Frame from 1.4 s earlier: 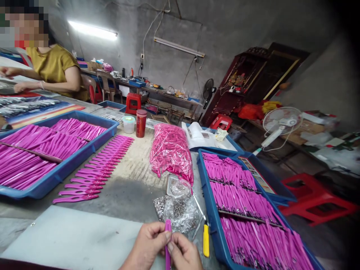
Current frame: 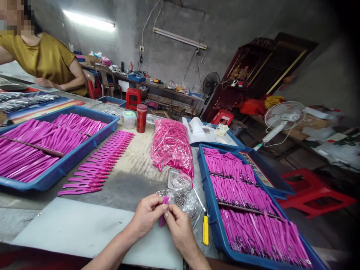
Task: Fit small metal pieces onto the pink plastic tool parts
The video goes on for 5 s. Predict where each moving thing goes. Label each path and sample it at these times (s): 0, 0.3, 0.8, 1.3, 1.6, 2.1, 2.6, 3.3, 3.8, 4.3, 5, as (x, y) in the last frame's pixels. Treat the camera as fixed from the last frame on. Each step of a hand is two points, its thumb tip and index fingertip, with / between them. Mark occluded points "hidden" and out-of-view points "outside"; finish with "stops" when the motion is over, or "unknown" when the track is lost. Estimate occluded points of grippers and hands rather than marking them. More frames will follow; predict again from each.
long pink plastic tool handle: (164, 211) (164, 206) (165, 206) (165, 205) (164, 209) (162, 218) (169, 226) (162, 208) (161, 207) (161, 206) (164, 215)
short dark pink plastic tip: hidden hidden hidden hidden hidden hidden hidden hidden hidden (165, 167) (175, 207)
left hand: (168, 205)/(163, 214) (167, 204)/(164, 214) (168, 205)/(166, 216) (168, 204)/(164, 216) (169, 203)/(163, 213) (171, 211)/(163, 221) (172, 230)/(164, 234) (160, 210)/(162, 209) (156, 208)/(160, 207) (157, 208)/(160, 205) (161, 217)/(166, 211)
right hand: (164, 209)/(163, 219) (165, 208)/(162, 217) (165, 210)/(161, 216) (164, 208)/(161, 217) (164, 207)/(163, 217) (170, 213)/(171, 226) (171, 219)/(176, 231) (169, 190)/(171, 202) (158, 166)/(160, 166) (164, 169)/(161, 166) (178, 196)/(178, 203)

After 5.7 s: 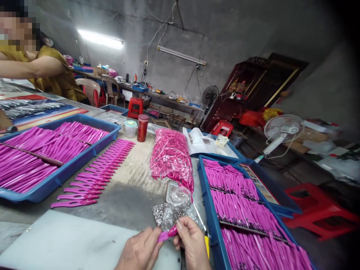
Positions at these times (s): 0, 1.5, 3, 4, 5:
long pink plastic tool handle: (161, 237) (163, 246) stops
short dark pink plastic tip: (172, 232) (170, 244) stops
left hand: (158, 241)/(163, 233) (161, 248)/(162, 247) (158, 242)/(159, 245) (158, 243)/(158, 248) (159, 245)/(159, 250)
right hand: (177, 220)/(176, 229) (167, 249)/(163, 248) (182, 218)/(177, 224) (183, 221)/(179, 224) (178, 224)/(181, 237)

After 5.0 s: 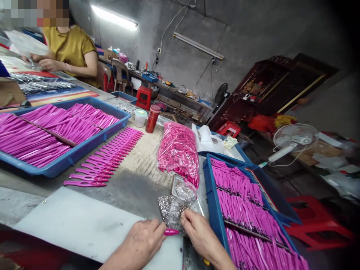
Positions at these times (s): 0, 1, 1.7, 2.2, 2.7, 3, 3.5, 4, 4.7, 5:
right hand: (183, 216)/(185, 228) (177, 230)/(171, 238) (175, 229)/(170, 237) (188, 211)/(184, 217) (186, 209)/(183, 214) (185, 209)/(181, 213) (189, 209)/(185, 216) (186, 214)/(188, 223) (184, 211)/(180, 217) (186, 211)/(181, 217)

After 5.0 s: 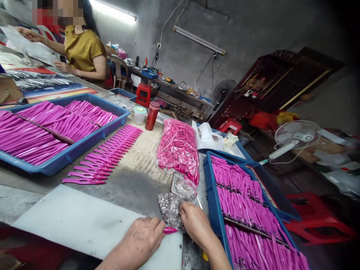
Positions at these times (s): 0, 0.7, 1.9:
right hand: (185, 208)/(181, 214) (175, 230)/(173, 241) (174, 229)/(169, 237)

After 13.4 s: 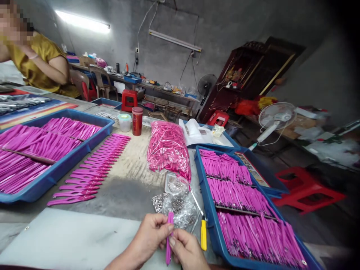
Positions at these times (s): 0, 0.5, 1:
long pink plastic tool handle: (169, 238) (167, 235) (167, 252)
left hand: (179, 225)/(169, 235) (175, 221)/(167, 232) (166, 254)/(155, 261)
right hand: (168, 236)/(164, 250) (164, 233)/(165, 248) (169, 244)/(173, 257)

